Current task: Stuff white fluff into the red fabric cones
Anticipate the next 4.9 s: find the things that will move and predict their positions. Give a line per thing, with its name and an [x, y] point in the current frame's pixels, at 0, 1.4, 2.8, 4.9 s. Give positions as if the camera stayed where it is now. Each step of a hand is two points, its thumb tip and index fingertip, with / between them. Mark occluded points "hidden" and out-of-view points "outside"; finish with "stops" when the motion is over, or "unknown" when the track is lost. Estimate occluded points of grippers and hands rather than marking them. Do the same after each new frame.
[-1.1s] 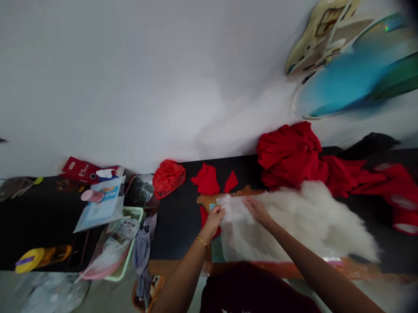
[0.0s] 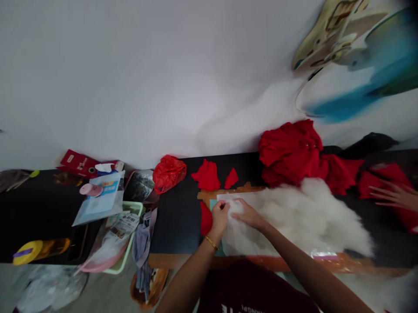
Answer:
tuft of white fluff: [234, 209] [234, 207] [232, 209] [218, 210]
left hand: [229, 203]/[228, 204] [236, 211]/[234, 209] [239, 213]/[235, 203] [223, 212]/[222, 211]
right hand: [234, 213]/[232, 202] [242, 209]/[241, 209] [240, 205]/[234, 203] [249, 202]/[245, 194]

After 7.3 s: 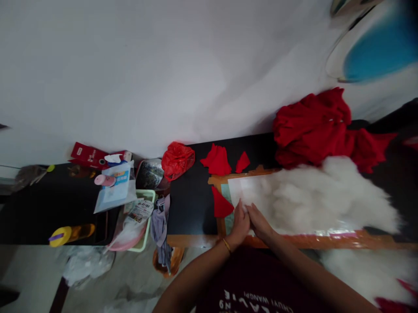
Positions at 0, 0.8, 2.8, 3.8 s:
red fabric cone: [221, 204] [226, 201] [214, 198] [264, 220]
tuft of white fluff: [245, 205] hidden [225, 192] hidden
left hand: [248, 211]/[243, 200] [225, 204]/[227, 203] [209, 175]/[218, 175] [245, 196]/[238, 183]

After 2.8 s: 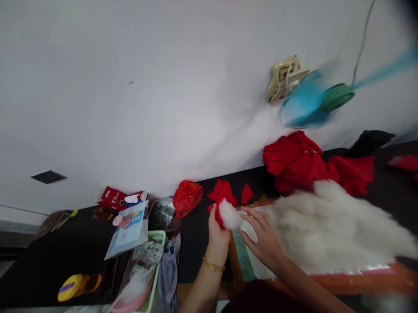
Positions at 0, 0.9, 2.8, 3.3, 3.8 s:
red fabric cone: [217, 214] [243, 220] [250, 228] [243, 226] [239, 222]
left hand: [215, 202]/[222, 202] [243, 215]/[239, 207] [251, 225]/[247, 219] [239, 211]/[232, 204] [235, 210]/[233, 210]

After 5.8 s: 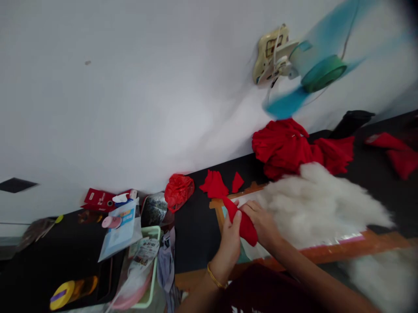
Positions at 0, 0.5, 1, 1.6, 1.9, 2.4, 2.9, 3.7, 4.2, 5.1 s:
red fabric cone: [242, 222] [243, 220] [246, 221] [237, 218] [232, 216] [240, 217] [237, 218] [240, 220] [238, 220] [237, 213]
tuft of white fluff: hidden hidden hidden hidden [240, 216] hidden hidden hidden hidden [245, 225]
left hand: [238, 211]/[239, 204] [240, 210]/[241, 206] [241, 214]/[245, 210] [235, 209]/[236, 208] [226, 204]/[231, 207] [238, 211]/[237, 205] [232, 210]/[234, 208] [227, 208]/[240, 207] [229, 207]/[232, 204] [234, 207]/[235, 205]
right hand: [244, 212]/[240, 215] [244, 214]/[237, 210] [249, 214]/[243, 209] [244, 226]/[236, 229] [253, 222]/[245, 219] [244, 226]/[235, 222] [246, 227]/[238, 224] [245, 230]/[235, 227] [245, 231]/[240, 229] [247, 211]/[241, 204]

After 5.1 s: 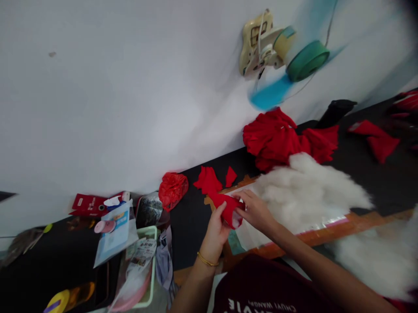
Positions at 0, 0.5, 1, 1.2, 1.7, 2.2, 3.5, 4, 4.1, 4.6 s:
red fabric cone: [229, 209] [228, 210] [227, 212] [225, 209] [227, 211] [224, 209] [214, 219] [215, 214] [214, 215] [207, 215]
tuft of white fluff: [236, 219] [235, 220] [234, 222] [234, 222] [237, 222] [233, 209] [225, 222] hidden hidden hidden
left hand: [226, 203]/[226, 200] [218, 200]/[225, 198] [219, 201]/[223, 199] [217, 199]/[224, 198] [219, 201]/[226, 200] [220, 200]/[226, 202] [211, 210]/[207, 206] [203, 208]/[208, 203] [205, 209]/[211, 204] [194, 204]/[193, 196]
right hand: [238, 205]/[232, 199] [240, 211]/[229, 200] [241, 209]/[230, 200] [236, 209]/[229, 200] [240, 208]/[231, 199] [232, 224]/[227, 223] [227, 227]/[224, 214] [224, 226]/[222, 227] [220, 230]/[220, 229] [215, 230]/[214, 227]

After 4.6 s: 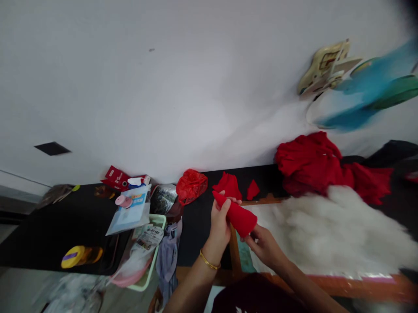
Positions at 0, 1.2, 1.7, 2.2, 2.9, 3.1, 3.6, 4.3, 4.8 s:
red fabric cone: [238, 217] [255, 224] [255, 224] [247, 219] [244, 214] [251, 217] [239, 217] [243, 216] [246, 216]
left hand: [231, 200]/[226, 194] [256, 209]/[250, 209] [254, 209]/[250, 210] [236, 197]/[237, 203] [243, 203]/[238, 198] [250, 206]/[244, 200] [232, 197]/[237, 202] [244, 207]/[245, 211] [246, 205]/[248, 210]
right hand: [243, 234]/[240, 230] [248, 231]/[252, 243] [249, 227]/[255, 245] [247, 237]/[238, 236] [264, 224]/[256, 215] [257, 213]/[254, 211] [252, 214]/[249, 220] [249, 227]/[243, 228] [252, 217]/[249, 218]

